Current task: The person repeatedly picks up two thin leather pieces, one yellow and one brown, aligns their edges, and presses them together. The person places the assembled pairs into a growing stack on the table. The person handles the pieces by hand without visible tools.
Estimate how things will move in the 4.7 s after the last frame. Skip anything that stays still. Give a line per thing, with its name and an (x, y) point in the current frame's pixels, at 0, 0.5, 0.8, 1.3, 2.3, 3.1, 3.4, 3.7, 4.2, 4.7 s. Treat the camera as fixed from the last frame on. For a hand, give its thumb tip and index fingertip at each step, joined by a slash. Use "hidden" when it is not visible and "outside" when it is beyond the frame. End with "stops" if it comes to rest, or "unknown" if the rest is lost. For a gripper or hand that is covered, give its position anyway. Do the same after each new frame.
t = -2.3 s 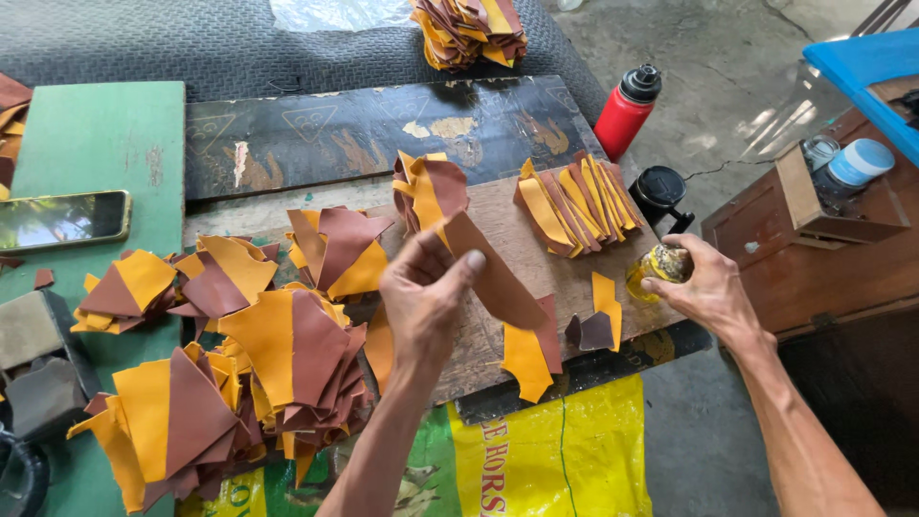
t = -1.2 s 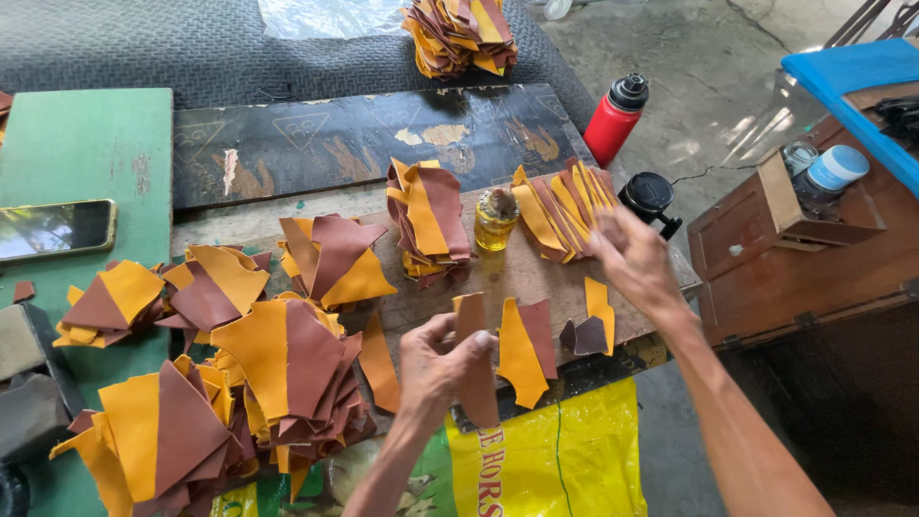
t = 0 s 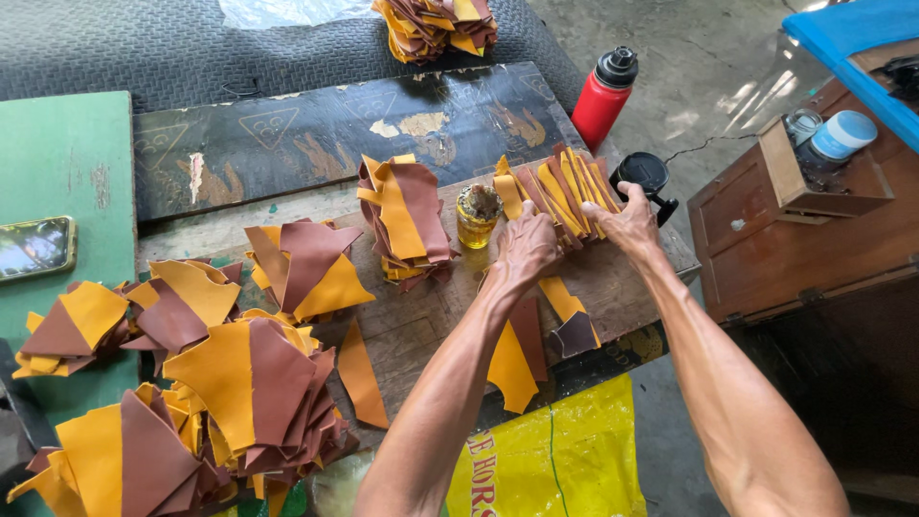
brown leather strip with rounded end: hidden hidden hidden hidden hidden (504, 317) (485, 355) (474, 394) (483, 446) (599, 328)
yellow leather strip: hidden hidden hidden hidden hidden hidden hidden hidden (469, 367) (422, 379)
reddish-brown leather strip: hidden hidden hidden hidden (544, 225) (550, 255) stops
left hand: (544, 244)/(537, 244) (552, 245)/(545, 243) (556, 256)/(549, 252) (548, 240)/(562, 237) (516, 227)/(525, 214) (491, 280)/(500, 245) (464, 333)/(474, 305) (440, 372)/(467, 360) (464, 405)/(478, 398) (423, 395)/(423, 358)
right hand: (585, 208)/(625, 183) (593, 213)/(617, 194) (605, 233)/(631, 208) (623, 235)/(650, 199) (544, 256)/(552, 240) (570, 268)/(586, 239) (496, 393)/(499, 366) (477, 433)/(495, 377) (470, 446)/(478, 365) (608, 390)/(624, 355)

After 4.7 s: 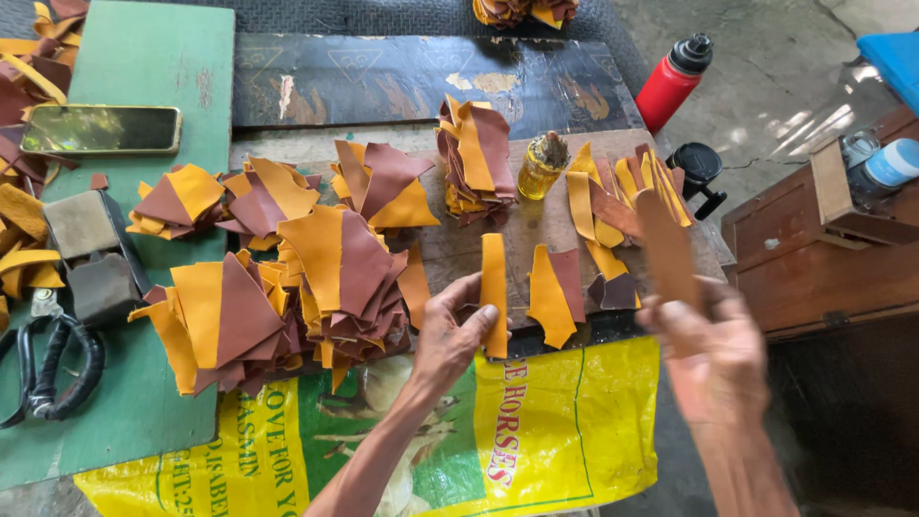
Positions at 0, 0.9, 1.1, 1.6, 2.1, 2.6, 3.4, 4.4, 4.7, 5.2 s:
brown leather strip with rounded end: (669, 261) (563, 319) (563, 319) (560, 318) (562, 315) (558, 310) (553, 292) stops
yellow leather strip: (494, 294) (530, 317) (530, 317) (529, 317) (529, 316) (524, 312) (519, 294) stops
left hand: (495, 306)/(496, 278) (535, 366)/(535, 297) (535, 367)/(536, 296) (535, 368)/(531, 295) (533, 368)/(533, 294) (513, 321)/(520, 281) (521, 348)/(529, 297) (524, 346)/(523, 283) stops
right hand: (670, 316)/(689, 287) (561, 354)/(569, 311) (559, 352)/(569, 312) (558, 350)/(567, 309) (557, 349)/(571, 306) (554, 355)/(587, 276) (540, 355)/(542, 302) (542, 353)/(542, 293) (536, 355)/(542, 290) (544, 359)/(544, 289)

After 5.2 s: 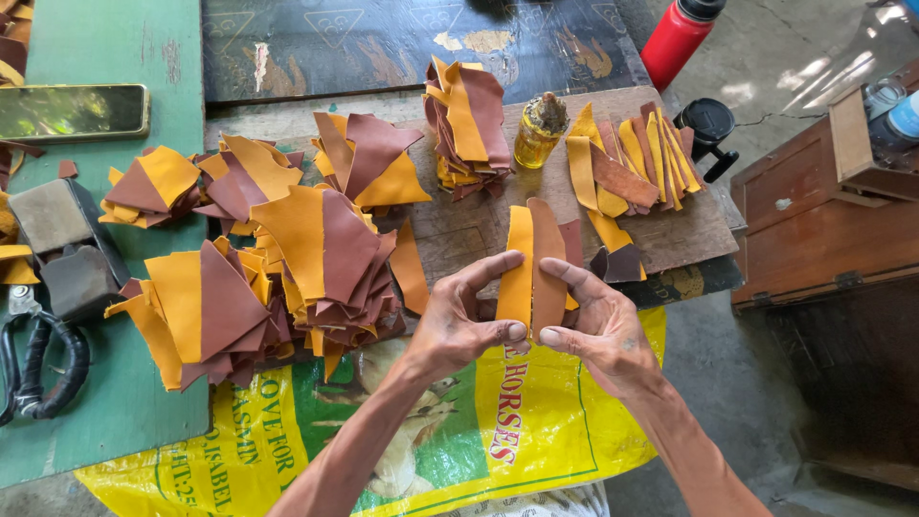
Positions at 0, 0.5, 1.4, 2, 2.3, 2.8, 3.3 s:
brown leather strip with rounded end: (547, 269) (548, 271) (546, 265) (559, 252) (554, 251) (546, 257) (556, 256)
left hand: (524, 330)/(522, 258) (522, 321)/(517, 264) (518, 291)/(514, 259) (530, 303)/(512, 236) (525, 315)/(518, 239) (527, 319)/(520, 239) (517, 315)/(510, 239)
right hand: (544, 340)/(544, 267) (544, 327)/(549, 277) (542, 323)/(542, 285) (542, 310)/(554, 267) (541, 319)/(551, 266) (545, 322)/(546, 268) (536, 320)/(550, 269)

